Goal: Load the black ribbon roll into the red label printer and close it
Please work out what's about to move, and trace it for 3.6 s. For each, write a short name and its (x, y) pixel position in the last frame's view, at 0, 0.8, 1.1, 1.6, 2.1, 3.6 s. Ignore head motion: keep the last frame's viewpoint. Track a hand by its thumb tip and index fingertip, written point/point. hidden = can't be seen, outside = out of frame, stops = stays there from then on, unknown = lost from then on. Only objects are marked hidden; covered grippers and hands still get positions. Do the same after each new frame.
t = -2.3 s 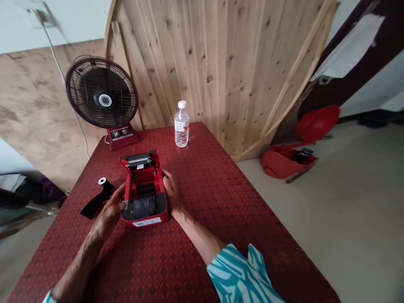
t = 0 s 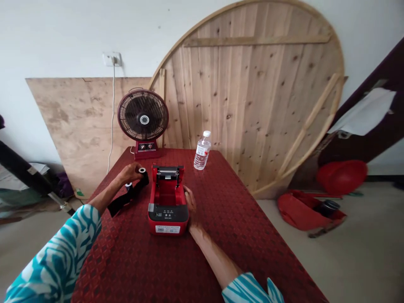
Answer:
black ribbon roll with white core: (129, 189) (129, 189) (129, 190) (166, 192) (171, 194) (174, 201)

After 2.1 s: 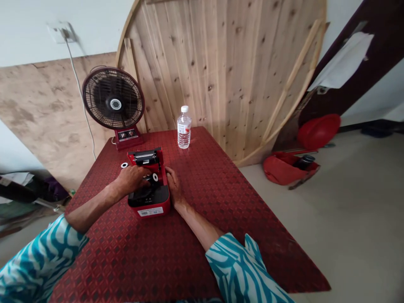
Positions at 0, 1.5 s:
black ribbon roll with white core: (152, 178) (148, 186)
left hand: (147, 182)/(152, 176) (144, 203)/(148, 203)

